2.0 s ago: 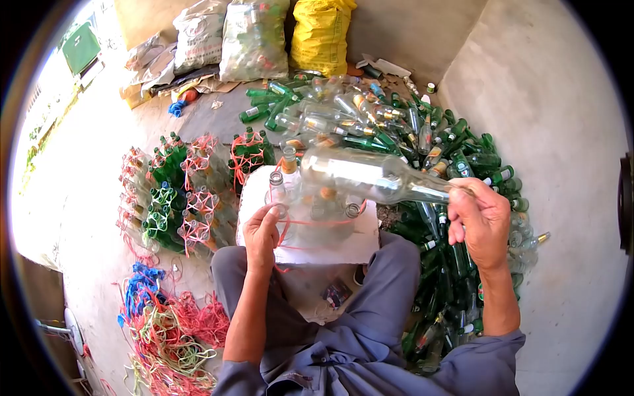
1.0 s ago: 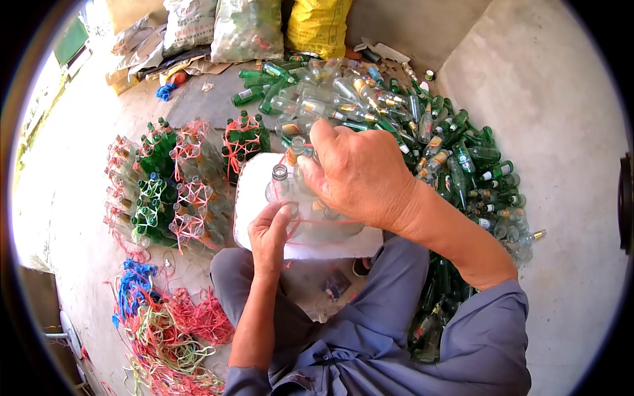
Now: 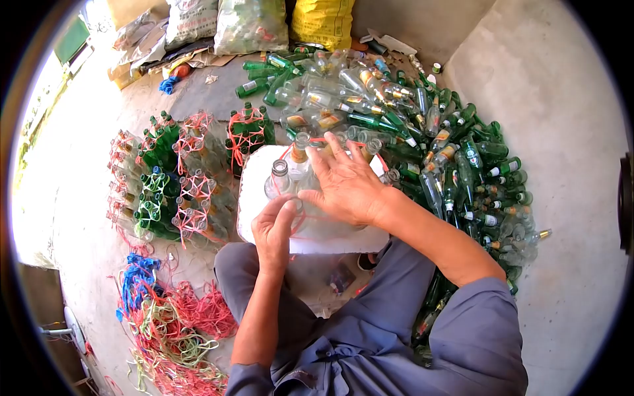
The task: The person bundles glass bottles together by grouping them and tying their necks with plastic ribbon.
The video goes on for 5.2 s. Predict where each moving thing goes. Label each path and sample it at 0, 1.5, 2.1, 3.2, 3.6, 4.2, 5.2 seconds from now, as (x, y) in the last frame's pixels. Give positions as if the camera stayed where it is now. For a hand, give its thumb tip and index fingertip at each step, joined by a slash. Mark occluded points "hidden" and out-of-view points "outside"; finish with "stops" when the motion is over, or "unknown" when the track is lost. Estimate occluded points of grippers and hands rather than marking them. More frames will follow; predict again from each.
red plastic ribbon: (300, 214) (312, 218) (323, 217) (317, 217) (320, 215) (329, 218) (362, 206)
left hand: (289, 204)/(294, 198) (287, 205)/(275, 188) (299, 169)/(302, 151) (295, 166)/(303, 154) (296, 164)/(304, 155) (296, 164)/(306, 157) (362, 222)/(373, 191)
right hand: (304, 194)/(314, 145) (309, 243)/(302, 262) (284, 268)/(292, 249) (323, 245)/(331, 251) (339, 214)/(346, 216) (357, 221)/(359, 226) (342, 212)/(336, 212)

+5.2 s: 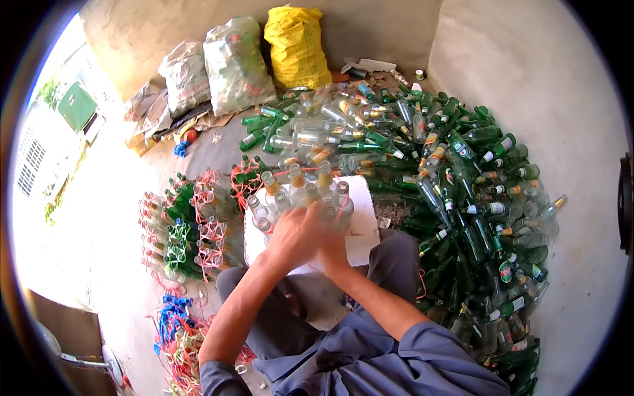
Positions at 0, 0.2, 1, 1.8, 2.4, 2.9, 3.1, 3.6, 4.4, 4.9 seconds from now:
red plastic ribbon: (322, 220) (322, 219) (314, 229) (309, 229) (298, 222) (296, 218) (295, 217) (295, 218) (324, 226) (324, 229)
left hand: (318, 232)/(320, 204) (315, 234)/(323, 203) (314, 221)/(329, 205) (296, 218)/(298, 211) (273, 202)/(279, 196) (269, 198)/(275, 192) (268, 193)/(275, 190) (272, 189)/(275, 187) (311, 225)/(303, 194) (306, 222)/(303, 198)
right hand: (311, 229)/(308, 230) (309, 230)/(308, 227) (315, 244)/(316, 257) (324, 249)/(324, 258) (318, 245)/(318, 253) (318, 240)/(317, 244) (315, 239)/(314, 242) (313, 237)/(310, 243) (330, 229)/(328, 242) (336, 235)/(337, 244)

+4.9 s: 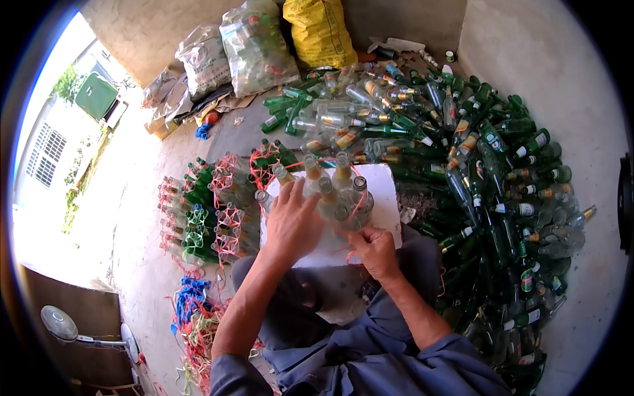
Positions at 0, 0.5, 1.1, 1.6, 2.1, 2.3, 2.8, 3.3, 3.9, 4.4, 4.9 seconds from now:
red plastic ribbon: (339, 228) (339, 230) (340, 230) (336, 227) (337, 224) (339, 224) (341, 228) (336, 211) (349, 210) (358, 209) (361, 211)
left hand: (319, 220)/(316, 194) (316, 219)/(317, 198) (311, 215)/(313, 193) (318, 232)/(302, 187) (318, 220)/(295, 185) (317, 216)/(295, 185) (314, 215)/(295, 188) (316, 219)/(293, 188) (315, 220)/(302, 188) (354, 228)/(360, 182) (350, 221)/(359, 182)
right hand: (351, 235)/(351, 245) (357, 239)/(356, 244) (359, 242)/(360, 246) (359, 243)/(361, 251) (360, 236)/(365, 245) (363, 235)/(369, 245) (367, 239)/(376, 248) (354, 206)/(367, 210) (364, 204)/(366, 205) (353, 202)/(359, 215) (349, 209)/(364, 228)

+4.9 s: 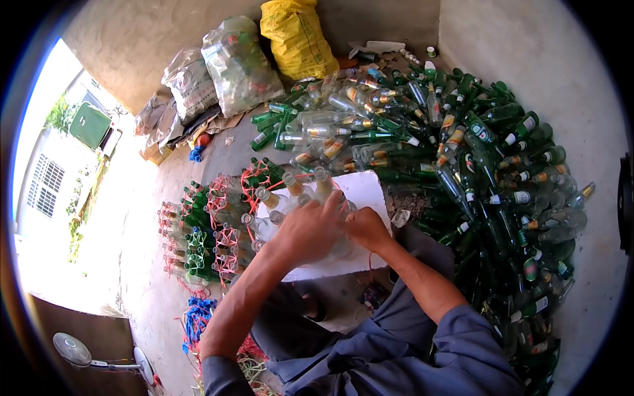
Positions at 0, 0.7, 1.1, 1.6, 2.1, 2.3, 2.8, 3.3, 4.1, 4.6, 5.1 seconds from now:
red plastic ribbon: (343, 222) (335, 224) (329, 221) (321, 214) (323, 214) (331, 215) (345, 212) (348, 212) (354, 209) (341, 189) (346, 195)
left hand: (332, 233)/(335, 194) (321, 223)/(330, 196) (304, 217)/(312, 207) (294, 189)/(297, 189) (295, 193)/(298, 192) (301, 196)/(303, 193) (337, 219)/(327, 184) (331, 215)/(331, 188) (329, 211)/(327, 192) (329, 211)/(323, 187) (335, 206)/(327, 191)
right hand: (331, 221)/(351, 237) (338, 228)/(344, 233) (338, 228)/(338, 231) (337, 224)/(339, 228) (344, 219)/(346, 227) (354, 210)/(356, 217) (353, 210)/(359, 218) (359, 209)/(367, 214) (368, 206)/(374, 207) (335, 181)/(340, 180) (339, 191)/(342, 196)

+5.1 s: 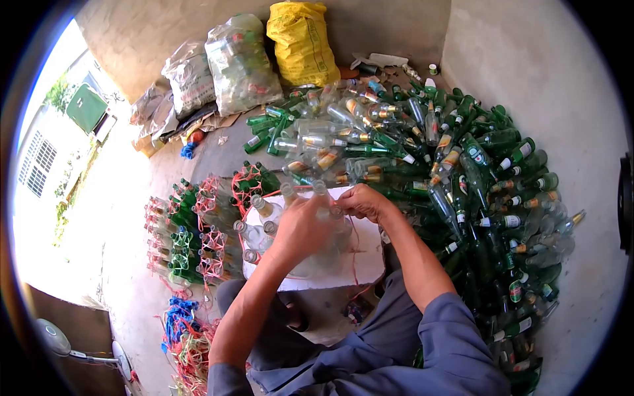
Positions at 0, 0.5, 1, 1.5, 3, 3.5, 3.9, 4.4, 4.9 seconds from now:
red plastic ribbon: (342, 211) (341, 212) (333, 213) (324, 214) (334, 198) (333, 190) (333, 188) (320, 188) (310, 183)
left hand: (331, 222)/(323, 206) (341, 219)/(329, 208) (319, 215)/(318, 209) (301, 223)/(297, 218) (328, 225)/(333, 206) (333, 233)/(338, 204) (330, 232)/(335, 208) (331, 232)/(333, 217) (328, 231)/(329, 206)
right hand: (334, 206)/(337, 211) (329, 210)/(340, 215) (334, 213)/(340, 214) (333, 212)/(332, 213) (337, 189)/(341, 188) (336, 184)/(346, 185) (340, 178)/(352, 182) (320, 181)/(327, 179) (295, 183)/(309, 181)

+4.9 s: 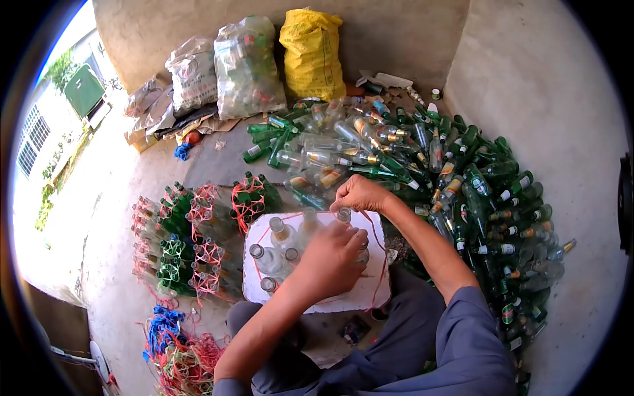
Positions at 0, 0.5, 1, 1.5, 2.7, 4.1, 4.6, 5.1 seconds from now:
red plastic ribbon: (342, 211) (347, 220) (345, 221) (346, 224) (338, 243) (334, 246) (340, 236) (331, 248)
left hand: (358, 262)/(363, 237) (349, 245)/(339, 235) (346, 242)/(339, 235) (339, 238)/(334, 234) (348, 283)/(338, 283) (317, 258)/(323, 255) (315, 249)/(313, 244) (323, 196)/(329, 198)
right hand: (325, 209)/(339, 208) (324, 213)/(332, 216) (328, 213)/(332, 217) (349, 217)/(357, 224) (341, 213)/(345, 222) (348, 188)/(348, 188) (352, 183)/(342, 180) (336, 220)/(329, 214)

